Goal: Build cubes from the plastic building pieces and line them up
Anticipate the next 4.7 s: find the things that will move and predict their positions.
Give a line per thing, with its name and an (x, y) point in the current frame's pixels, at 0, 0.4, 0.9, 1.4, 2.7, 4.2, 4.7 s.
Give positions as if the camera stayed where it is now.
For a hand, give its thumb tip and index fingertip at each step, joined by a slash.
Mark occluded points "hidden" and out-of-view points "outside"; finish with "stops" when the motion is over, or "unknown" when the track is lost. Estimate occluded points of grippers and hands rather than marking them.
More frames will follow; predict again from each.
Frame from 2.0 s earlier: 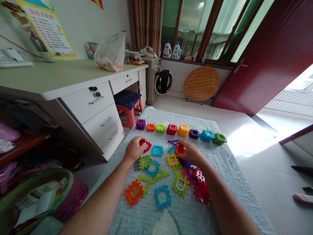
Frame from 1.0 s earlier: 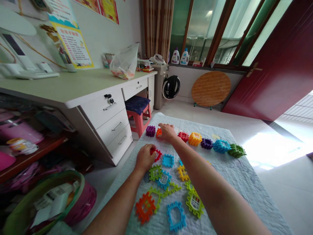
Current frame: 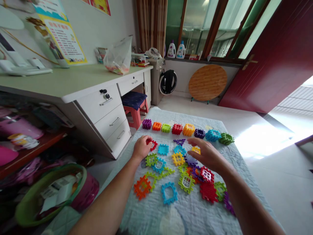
red square frame piece: (153, 145) (153, 145) (153, 145) (154, 144) (159, 139) (217, 163) (211, 167)
red square window piece: (207, 175) (207, 175) (207, 175) (207, 175) (207, 175) (220, 162) (212, 166)
right hand: (188, 151)/(185, 142) (179, 165)/(175, 160) (182, 164)/(178, 162) (191, 163)/(183, 160) (164, 140)/(162, 142) (214, 166)/(212, 158) (214, 168)/(208, 169)

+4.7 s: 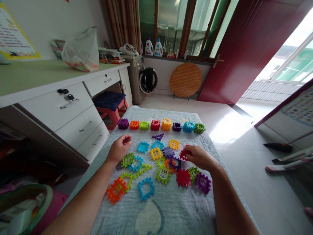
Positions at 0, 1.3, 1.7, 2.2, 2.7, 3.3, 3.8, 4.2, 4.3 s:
red square frame piece: (184, 155) (190, 149) (190, 149) (173, 131) (154, 122) stops
red square window piece: (184, 153) (190, 147) (190, 148) (172, 130) (154, 121) stops
red square building piece: (184, 157) (190, 151) (189, 151) (172, 133) (154, 123) stops
right hand: (187, 156)/(183, 157) (190, 153)/(188, 143) (190, 154)/(187, 143) (172, 136)/(170, 124) (156, 126)/(153, 116) (155, 127)/(153, 116) (175, 138)/(172, 127) (180, 155)/(175, 151) (177, 155)/(169, 150)

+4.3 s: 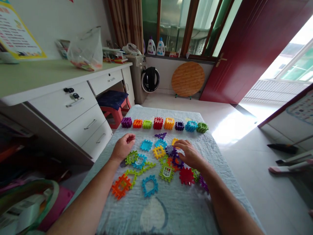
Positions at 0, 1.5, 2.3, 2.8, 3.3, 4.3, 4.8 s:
dark purple lattice piece: (171, 151) (181, 148) (183, 145) (185, 146) (185, 147) (181, 122) (179, 123)
dark purple frame piece: (178, 161) (181, 150) (183, 147) (185, 148) (185, 149) (181, 123) (179, 124)
right hand: (180, 154)/(173, 149) (181, 153)/(180, 155) (182, 149)/(181, 140) (186, 152)/(184, 142) (185, 152)/(184, 143) (181, 126)/(180, 119) (180, 128)/(179, 122)

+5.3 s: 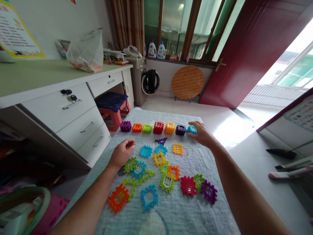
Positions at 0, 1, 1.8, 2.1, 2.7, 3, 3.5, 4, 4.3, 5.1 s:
solid red square piece: (188, 186) (188, 186) (188, 186) (188, 186) (186, 180) (182, 169) (186, 172) (190, 174) stops
yellow square building piece: (159, 159) (159, 159) (159, 159) (159, 159) (159, 159) (159, 159) (159, 159) (154, 156) (155, 158) (177, 148)
yellow square building piece: (178, 149) (178, 149) (178, 149) (178, 149) (178, 149) (178, 149) (178, 149) (178, 149) (178, 149) (187, 147)
green square lattice piece: (130, 165) (130, 165) (130, 166) (134, 160) (136, 158) stops
blue square window piece: (138, 169) (138, 169) (138, 169) (143, 163) stops
orange square window piece: (119, 198) (119, 198) (119, 198) (119, 198) (119, 198) (125, 197) (129, 193) (133, 190) stops
blue arch frame piece: (150, 197) (150, 197) (150, 197) (150, 197) (150, 197) (150, 197) (154, 179) stops
lime green window piece: (167, 182) (167, 182) (167, 182) (167, 182) (167, 182) (167, 182) (170, 167) (172, 173) stops
orange square frame piece: (174, 172) (174, 172) (174, 172) (174, 172) (174, 172) (170, 165) (168, 162) hidden hidden (174, 166)
purple square building piece: (209, 192) (209, 192) (209, 192) (209, 192) (204, 184) (201, 180) (196, 172) (201, 180) stops
lime green frame piece: (129, 187) (129, 187) (129, 187) (129, 187) (129, 187) (131, 189) (133, 184) (135, 178) stops
lime green triangle piece: (148, 174) (148, 174) (148, 174) (148, 174) (148, 174) (148, 174) (154, 166) (151, 169) stops
lime green triangle piece: (164, 168) (164, 168) (164, 168) (164, 168) (164, 168) (164, 168) (162, 168) hidden hidden (175, 160)
left hand: (135, 146)/(135, 143) (135, 147)/(135, 143) (129, 167)/(136, 153) (134, 166)/(137, 155) (133, 192)/(139, 161) (134, 225)/(139, 173) (153, 190)/(156, 161) (139, 146)/(140, 140) (136, 146)/(138, 142) (137, 148)/(138, 143)
right hand: (187, 134)/(187, 125) (194, 153)/(191, 150) (190, 155)/(188, 151) (194, 164)/(191, 153) (186, 190)/(184, 166) (178, 177)/(176, 160) (172, 173)/(167, 161) (153, 162)/(152, 152) (156, 159)/(154, 152) (189, 145)/(186, 143)

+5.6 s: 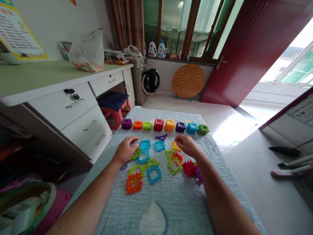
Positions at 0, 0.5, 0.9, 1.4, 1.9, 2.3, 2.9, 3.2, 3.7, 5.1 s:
yellow square building piece: (176, 146) (174, 151) (175, 149) (177, 146) (177, 145) (178, 147) (189, 143) (189, 143) (182, 129) (170, 123)
yellow square building piece: (189, 143) (190, 142) (190, 142) (184, 143) (179, 144) (178, 145) (189, 141) (189, 142) (182, 128) (170, 121)
right hand: (178, 145)/(175, 144) (173, 156)/(171, 152) (177, 154)/(175, 154) (178, 144)/(176, 142) (179, 144)/(176, 138) (176, 150)/(178, 144) (191, 147)/(186, 139) (191, 147)/(186, 140) (183, 134)/(180, 126) (184, 139)/(182, 132)

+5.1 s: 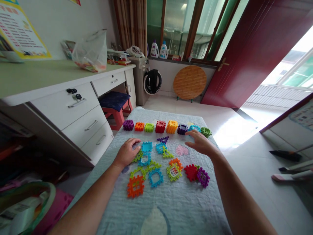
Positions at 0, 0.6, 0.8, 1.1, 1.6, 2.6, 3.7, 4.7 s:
solid red square piece: (191, 172) (191, 171) (191, 170) (192, 175) (186, 160) (188, 148) (164, 124) (161, 123)
right hand: (186, 143)/(184, 135) (192, 179)/(186, 163) (191, 178)/(188, 168) (188, 172)/(187, 167) (186, 150)/(187, 149) (185, 151)/(186, 146) (165, 129)/(164, 122) (186, 154)/(185, 153)

